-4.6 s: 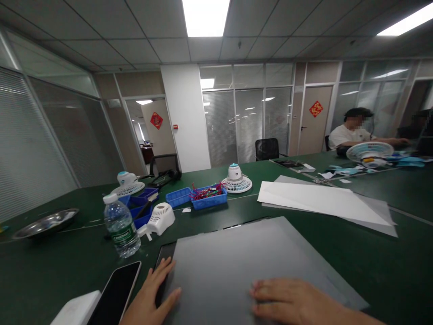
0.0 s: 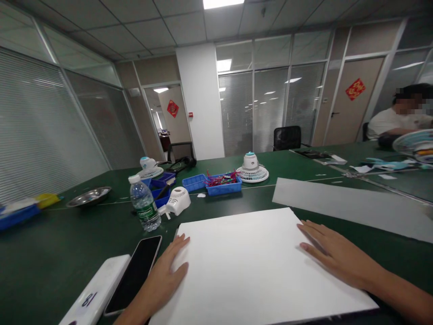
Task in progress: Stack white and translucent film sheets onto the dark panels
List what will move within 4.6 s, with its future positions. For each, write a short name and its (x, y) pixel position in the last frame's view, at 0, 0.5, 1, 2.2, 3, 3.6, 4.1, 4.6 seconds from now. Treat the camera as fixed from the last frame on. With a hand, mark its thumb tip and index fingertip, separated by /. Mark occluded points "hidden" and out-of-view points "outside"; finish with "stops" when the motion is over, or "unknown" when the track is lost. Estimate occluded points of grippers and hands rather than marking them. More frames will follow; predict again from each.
white sheet: (249, 262) (248, 266) (254, 263) (254, 263) (254, 263) (254, 263) (254, 263) (252, 252)
translucent film sheet: (352, 205) (352, 205) (352, 205) (344, 207) (255, 263) (254, 260) (252, 264) (253, 251)
left hand: (183, 266)/(189, 239) (190, 261)/(191, 242) outside/(215, 281) (200, 287)/(201, 251) (185, 256)/(183, 236) (191, 260)/(191, 241) (194, 261)/(193, 243) (180, 253)/(185, 239)
right hand: (306, 248)/(300, 226) (308, 266)/(291, 233) outside/(274, 277) (332, 224)/(322, 217) (291, 324)/(274, 305) outside/(271, 288) outside outside/(297, 302)

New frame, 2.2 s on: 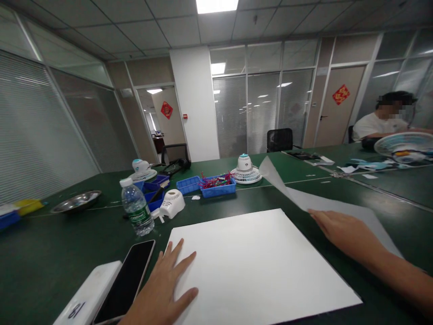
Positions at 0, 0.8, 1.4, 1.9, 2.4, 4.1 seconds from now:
dark flat panel: hidden hidden hidden hidden (249, 261) (347, 235)
white sheet: (247, 260) (247, 260) (247, 260) (247, 260) (242, 252) hidden
translucent film sheet: (328, 206) (245, 262) (246, 259) (243, 263) (244, 250) hidden
left hand: (193, 290)/(194, 254) (178, 260)/(176, 240) (185, 263)/(185, 244) (188, 264)/(186, 246) (173, 256)/(178, 242) (189, 274)/(194, 256)
right hand: (319, 222)/(310, 215) (279, 320)/(264, 302) outside/(261, 286) outside/(269, 321) (319, 319)/(285, 298) (376, 213)/(363, 200)

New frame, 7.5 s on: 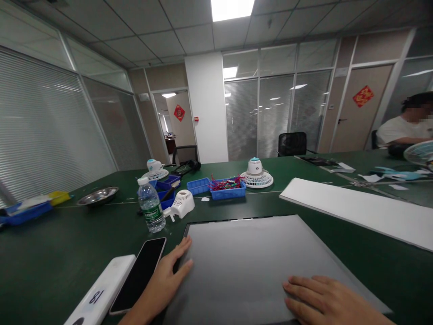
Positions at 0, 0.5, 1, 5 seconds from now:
white sheet: (359, 209) (359, 209) (364, 206) (253, 266)
left hand: (192, 259)/(193, 239) (189, 270)/(199, 251) (190, 264)/(195, 252) (191, 267)/(195, 247)

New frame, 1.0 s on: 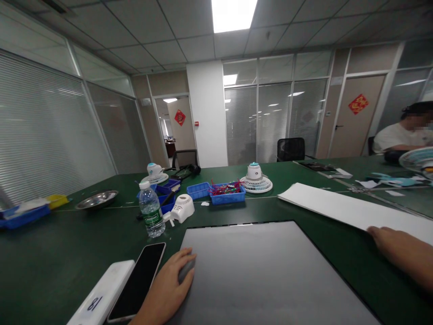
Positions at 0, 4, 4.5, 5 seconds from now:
white sheet: (359, 211) (253, 271) stops
translucent film sheet: hidden (339, 216) (331, 239) (254, 270)
left hand: (191, 270)/(196, 257) (192, 272)/(195, 252) (194, 266)/(196, 251) (176, 250)/(190, 248)
right hand: (372, 232)/(372, 235) (361, 241)/(357, 235) (332, 260)/(318, 258) outside/(289, 305)

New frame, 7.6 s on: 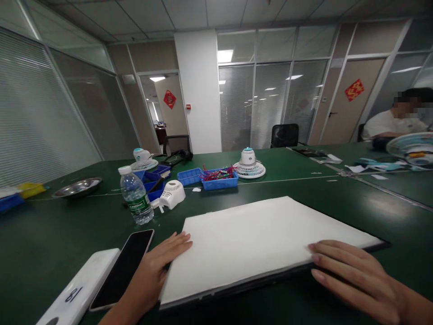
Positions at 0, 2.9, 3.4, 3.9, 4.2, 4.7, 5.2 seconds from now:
dark flat panel: (260, 257) (396, 203) (323, 250) (264, 266) (257, 261) stops
white sheet: (254, 242) hidden outside stops
translucent film sheet: hidden hidden (399, 243) (399, 243) (399, 243) (350, 233) (261, 261)
left hand: (182, 262)/(192, 244) (182, 262)/(183, 236) (170, 245)/(178, 231) (185, 264)/(192, 243) (189, 270)/(195, 248) (183, 260)/(186, 241) (183, 263)/(184, 240)
right hand: (338, 280)/(309, 275) (407, 159)/(405, 151) outside/(378, 267) outside/(285, 320) (329, 218)/(327, 204) (320, 236)/(316, 237) outside/(269, 310)

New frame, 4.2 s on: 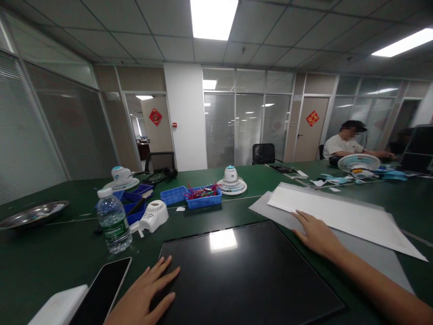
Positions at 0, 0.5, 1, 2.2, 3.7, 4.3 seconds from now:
translucent film sheet: (332, 240) (304, 237) (237, 269) (235, 273) hidden hidden
translucent film sheet: hidden (320, 226) (320, 226) (295, 224) (236, 267) (236, 267)
translucent film sheet: hidden hidden hidden hidden (334, 220) (252, 256)
left hand: (173, 291)/(179, 268) (167, 282)/(170, 263) (166, 286)/(167, 261) (164, 277)/(164, 256) (168, 276)/(168, 259) (163, 272)/(167, 258)
right hand: (293, 226)/(292, 214) (287, 243)/(284, 244) outside/(244, 313) (291, 240)/(285, 234) (320, 220)/(321, 222) (277, 293)/(258, 272)

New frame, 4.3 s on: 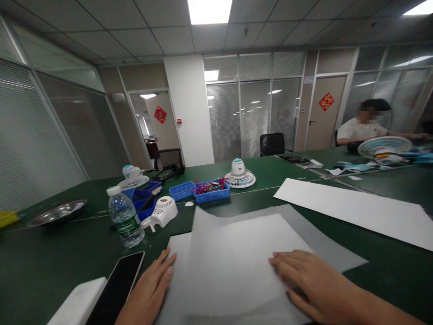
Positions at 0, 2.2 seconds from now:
translucent film sheet: (264, 253) (242, 274)

